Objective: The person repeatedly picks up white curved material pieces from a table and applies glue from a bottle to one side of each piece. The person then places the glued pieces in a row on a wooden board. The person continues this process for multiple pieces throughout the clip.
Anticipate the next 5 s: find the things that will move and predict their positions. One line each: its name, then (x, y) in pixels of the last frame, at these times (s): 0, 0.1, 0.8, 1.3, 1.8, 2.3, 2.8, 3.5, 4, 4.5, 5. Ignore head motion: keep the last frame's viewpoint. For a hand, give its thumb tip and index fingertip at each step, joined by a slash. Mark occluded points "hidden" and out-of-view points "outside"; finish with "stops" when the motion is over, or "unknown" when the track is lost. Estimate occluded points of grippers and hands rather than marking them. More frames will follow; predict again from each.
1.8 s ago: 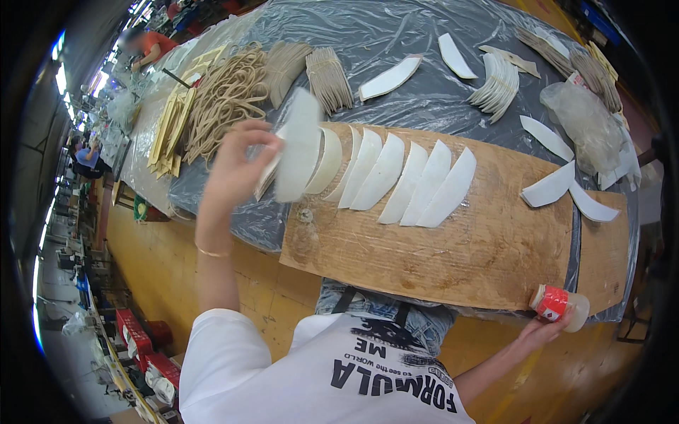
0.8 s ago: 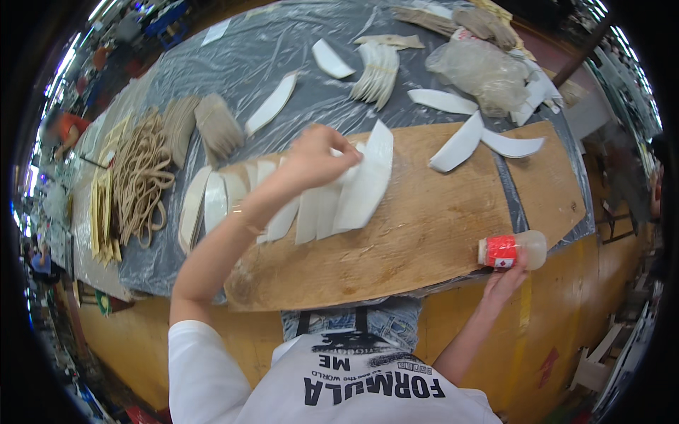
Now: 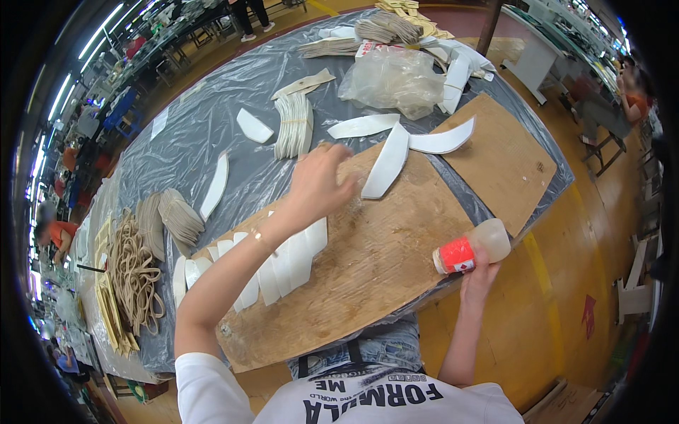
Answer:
glue bottle with red label: (471, 248) (471, 247) (491, 251) (471, 247) (429, 279) (464, 252) (388, 285) (432, 279) (426, 261) (502, 249) (493, 262)
white curved piece: (386, 162) (388, 160) (406, 248) (396, 280) (388, 283) (392, 283) (357, 297) (383, 283) (395, 283) (403, 276) (407, 291)
left hand: (351, 180)/(345, 163) (380, 171)/(364, 152) (400, 244)/(402, 248) (368, 321)/(373, 301) (382, 336)/(377, 302) (365, 337)/(361, 308) (335, 328)/(334, 308) (360, 269)/(375, 256) (374, 288)/(387, 267) (375, 284)/(377, 276) (397, 291)/(389, 289)
right hand: (479, 245)/(489, 231) (478, 246)/(487, 231) (506, 249)/(498, 234) (455, 248)/(492, 223) (400, 293)/(451, 255) (438, 256)/(492, 231) (365, 294)/(401, 259) (405, 286)/(456, 254) (401, 270)/(446, 232) (498, 241)/(520, 230) (499, 258)/(512, 246)

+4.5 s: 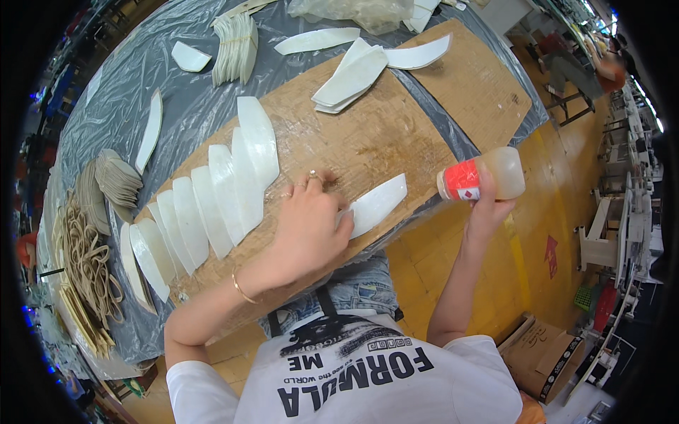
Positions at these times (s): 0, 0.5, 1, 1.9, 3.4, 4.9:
glue bottle with red label: (482, 177) (470, 191) (480, 187) (484, 197) (423, 160) (335, 253)
white curved piece: (375, 207) (381, 223) (288, 119) stops
white curved piece: (316, 40) (316, 40) (316, 40) (332, 39) (352, 214) (358, 206)
left hand: (341, 218)/(342, 209) (366, 224)/(357, 222) (277, 119)/(271, 122) (335, 51)/(321, 43) (329, 255)/(330, 233) (247, 249)/(255, 232)
right hand: (478, 168)/(500, 158) (478, 187)/(489, 176) (493, 183)/(492, 173) (495, 192)/(496, 183) (391, 171)/(446, 135) (319, 267)/(341, 217)

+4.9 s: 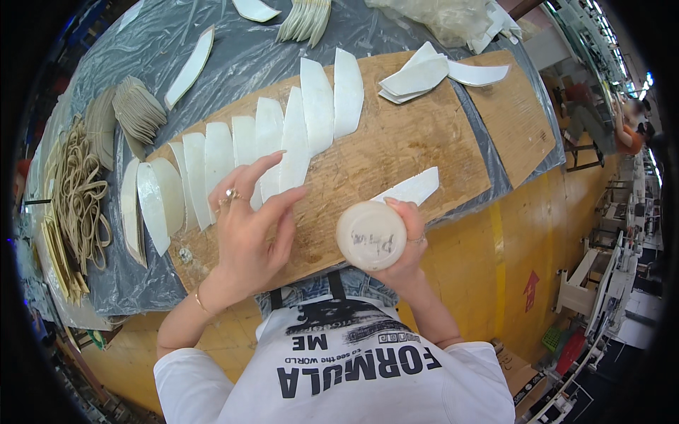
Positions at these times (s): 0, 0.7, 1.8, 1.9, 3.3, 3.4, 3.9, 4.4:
glue bottle with red label: (371, 235) (493, 206) (508, 223) (510, 223) (455, 159) (458, 164) (465, 172) (473, 175)
white curved piece: (405, 194) (413, 194) (422, 224) (420, 228) (200, 95) (234, 93) (244, 96) (238, 94)
left hand: (283, 213)/(300, 196) (388, 207)/(383, 183) (378, 248)/(384, 247) (377, 256)/(384, 252) (173, 112)/(172, 115) (207, 97)/(200, 99) (217, 99)/(214, 101) (317, 77)/(310, 35)
right hand: (347, 247)/(391, 200) (485, 197)/(516, 195) (528, 229)/(513, 199) (531, 230)/(515, 199) (481, 159)/(465, 142) (483, 164)/(467, 146) (485, 171)/(472, 154) (501, 174)/(468, 148)

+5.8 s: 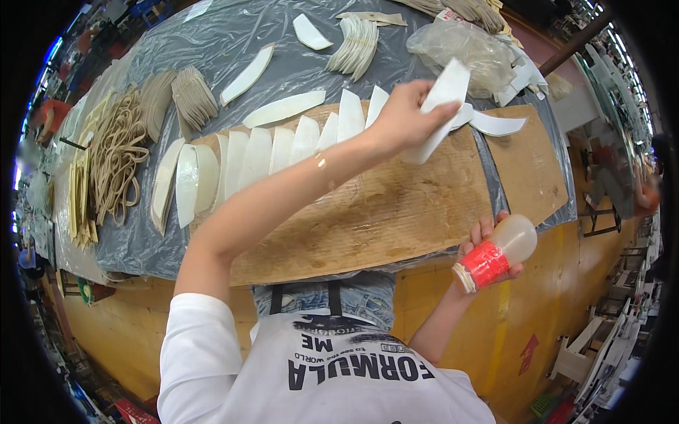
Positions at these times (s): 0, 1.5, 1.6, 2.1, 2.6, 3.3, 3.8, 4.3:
glue bottle with red label: (495, 253) (469, 194) (494, 206) (505, 166) (512, 163) stops
white curved piece: (440, 106) (391, 207) (411, 180) (438, 149) (425, 159) (428, 160) (381, 171) (329, 230)
white curved piece: (438, 112) (391, 208) (411, 180) (440, 152) (430, 160) (433, 160) (525, 152) (462, 144)
left hand: (455, 112)/(441, 98) (368, 233)/(391, 192) (388, 207)/(403, 168) (408, 160)/(422, 143) (412, 178)/(412, 150) (419, 178)/(421, 179) (347, 182)/(339, 194) (287, 270)/(300, 266)
right hand: (519, 270)/(501, 211) (466, 196)/(491, 177) (493, 208)/(514, 192) (498, 153)/(518, 143) (428, 182)/(434, 164) (435, 189)/(441, 163) (549, 171)/(550, 166) (473, 177)/(487, 153)

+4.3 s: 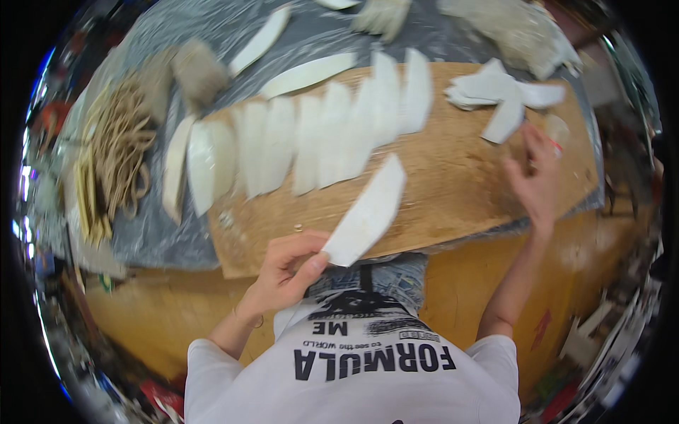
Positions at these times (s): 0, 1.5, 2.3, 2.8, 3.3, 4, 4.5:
glue bottle with red label: (553, 136) (394, 203) (394, 181) (340, 243) (348, 237) (362, 241) (385, 229)
white curved piece: (367, 211) (352, 232) (355, 232) (319, 257) (326, 259) (326, 258) (340, 233)
left hand: (323, 258)/(337, 253) (315, 257)/(330, 263) (320, 261)/(332, 258) (312, 264)/(333, 247) (295, 276)/(322, 238) (277, 270)/(310, 226) (276, 265)/(307, 223)
right hand: (514, 154)/(528, 130) (375, 215)/(394, 191) (375, 192)/(395, 170) (328, 267)/(354, 217) (334, 268)/(362, 205) (347, 273)/(364, 217) (362, 257)/(371, 217)

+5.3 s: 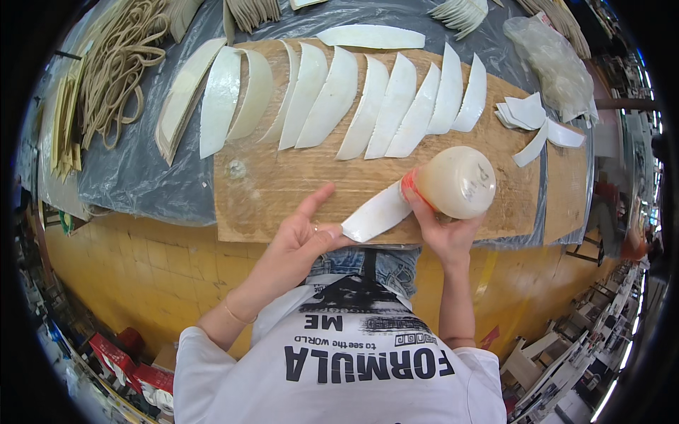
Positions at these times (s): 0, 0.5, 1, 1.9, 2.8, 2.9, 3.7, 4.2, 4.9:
glue bottle with red label: (450, 183) (452, 177) (510, 209) (524, 205) (540, 234) (539, 240) (562, 240) (560, 177) (533, 177)
white curved piece: (380, 211) (373, 204) (377, 177) (315, 23) (322, 25) stops
white curved piece: (533, 144) (533, 144) (533, 144) (533, 144) (533, 144) (533, 144) (511, 160) (508, 167) (497, 162)
left hand: (336, 225)/(330, 186) (331, 222)/(326, 188) (285, 220)/(270, 161) (258, 6)/(270, 3) (505, 92)/(502, 83) (531, 129)/(516, 113) (503, 144)/(491, 141) (498, 151)/(485, 147) (498, 150)/(487, 147)
right hand: (407, 197)/(432, 171) (412, 184)/(452, 156) (529, 230)/(507, 177) (536, 219)/(527, 193) (547, 250)/(542, 220) (546, 254)/(541, 226) (558, 238)/(567, 233) (546, 171)/(571, 180) (518, 170)/(548, 177)

